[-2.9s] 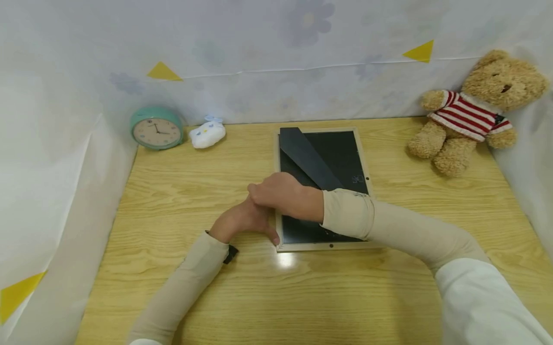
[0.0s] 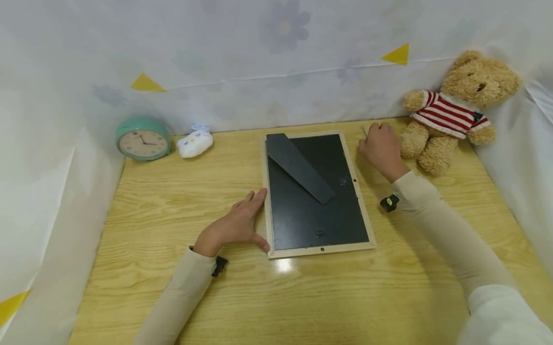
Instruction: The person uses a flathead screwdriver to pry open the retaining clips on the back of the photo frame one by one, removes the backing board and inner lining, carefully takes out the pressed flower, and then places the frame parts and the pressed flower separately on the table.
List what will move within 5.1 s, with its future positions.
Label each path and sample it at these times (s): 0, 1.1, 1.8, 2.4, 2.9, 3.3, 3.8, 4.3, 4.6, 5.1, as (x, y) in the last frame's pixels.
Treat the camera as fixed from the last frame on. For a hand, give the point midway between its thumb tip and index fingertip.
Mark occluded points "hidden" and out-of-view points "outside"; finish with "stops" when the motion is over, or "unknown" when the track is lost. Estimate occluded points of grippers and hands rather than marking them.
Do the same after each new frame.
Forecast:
yellow-handled screwdriver: (365, 135) (374, 153) stops
black backing board with stand: (314, 190) (313, 190) (313, 189) (324, 195) (344, 202) (347, 203) (348, 200) (344, 198) (348, 193) (347, 185)
wooden photo frame with white mat: (314, 192) (314, 192) (314, 192) (314, 192) (314, 192) (313, 194) (307, 199) (301, 203) (296, 208) (278, 217)
dried flower sprig: hidden hidden hidden hidden hidden hidden hidden hidden (287, 180) (271, 189)
bushy dried flower sprig: hidden hidden hidden hidden hidden hidden (298, 194) (293, 200) (290, 204) (272, 217)
dried flower sprig: hidden hidden hidden hidden hidden hidden (289, 185) (283, 190) (279, 194) (261, 205)
right hand: (365, 141) (321, 188) (322, 187) (329, 189) (349, 198) (352, 192) (350, 192) (356, 187) (360, 178) (359, 169)

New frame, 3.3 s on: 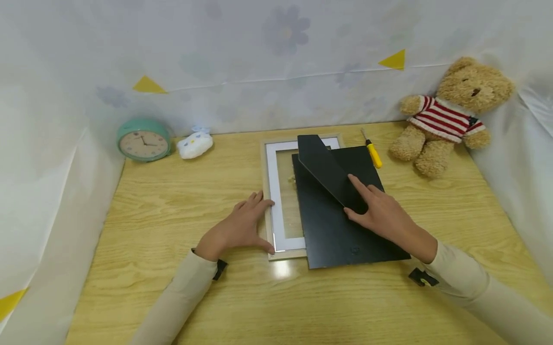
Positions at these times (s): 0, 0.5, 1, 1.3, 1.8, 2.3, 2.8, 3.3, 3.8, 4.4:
black backing board with stand: (346, 204) (346, 201) (342, 199) (346, 194) (345, 186) (345, 177) (349, 174) (353, 171) stops
wooden photo frame with white mat: (312, 196) (306, 200) (300, 205) (295, 209) (277, 218) (265, 226) stops
dried flower sprig: hidden hidden hidden (286, 181) (270, 189) (259, 195) stops
small dried flower sprig: hidden hidden hidden hidden (294, 191) (284, 196) stops
bushy dried flower sprig: hidden (297, 195) (292, 201) (289, 205) (271, 217) (260, 225) stops
dried flower sprig: hidden (288, 186) (282, 190) (278, 195) (261, 205) (249, 212) stops
left hand: (277, 227) (268, 238) (260, 244) (254, 248) (234, 262) (222, 272) stops
right hand: (350, 193) (348, 193) (354, 188) (358, 180) (357, 170) (358, 164) (362, 160) (366, 158) (365, 159) (358, 165)

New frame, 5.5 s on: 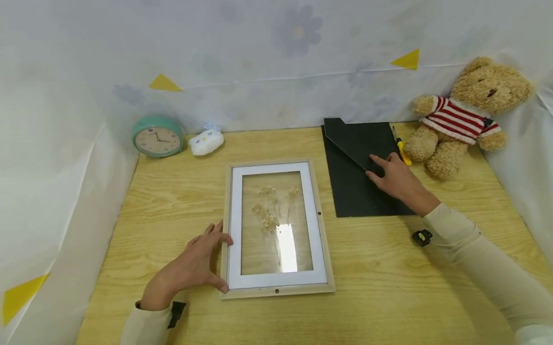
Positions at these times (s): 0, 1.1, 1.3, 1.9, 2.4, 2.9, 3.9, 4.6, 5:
dried flower sprig: (269, 193) (269, 193) (294, 205) (303, 211) (288, 217) (310, 215) hidden (356, 238) (356, 238)
small dried flower sprig: (294, 193) (294, 193) (301, 196) (307, 200) (306, 201) (306, 202) (400, 204) (389, 237) (398, 244)
left hand: (232, 268) (235, 205) stops
right hand: (372, 164) (298, 228) (299, 231) (292, 237) (283, 254) (301, 250) (377, 223) (418, 232) (423, 238)

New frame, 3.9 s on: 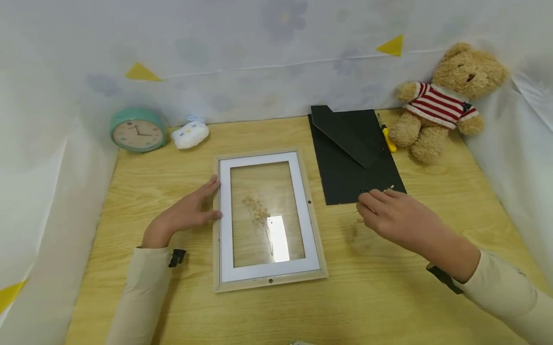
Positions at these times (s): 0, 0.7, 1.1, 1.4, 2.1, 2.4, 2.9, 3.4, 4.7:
dried flower sprig: hidden (346, 226) (346, 226) (346, 226) (346, 226) (346, 226) hidden hidden (416, 242)
small dried flower sprig: (389, 189) (377, 223) (386, 229) (389, 228) stops
right hand: (367, 210) (404, 216) (409, 222) (413, 222) (416, 218) (387, 213) (341, 221) (346, 225) (428, 231)

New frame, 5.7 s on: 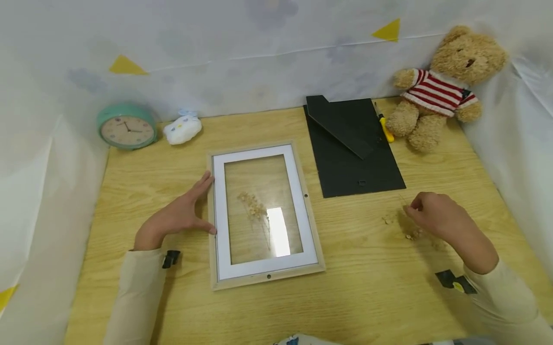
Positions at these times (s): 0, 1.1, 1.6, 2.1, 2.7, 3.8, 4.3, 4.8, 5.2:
bushy dried flower sprig: (258, 211) (258, 211) (258, 210) (281, 214) hidden (387, 240) (389, 238) (387, 238) hidden

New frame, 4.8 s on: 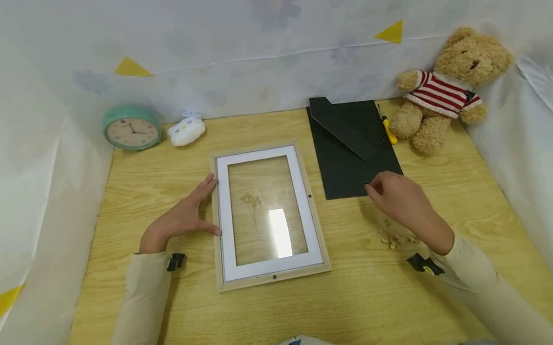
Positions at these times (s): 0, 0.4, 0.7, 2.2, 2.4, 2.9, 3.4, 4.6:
dried flower sprig: (251, 200) (251, 200) (251, 200) hidden hidden (296, 199) (362, 202) (378, 239)
right hand: (371, 193) (321, 188) (279, 199) (262, 213) (265, 209) (295, 197) (352, 189) (377, 223)

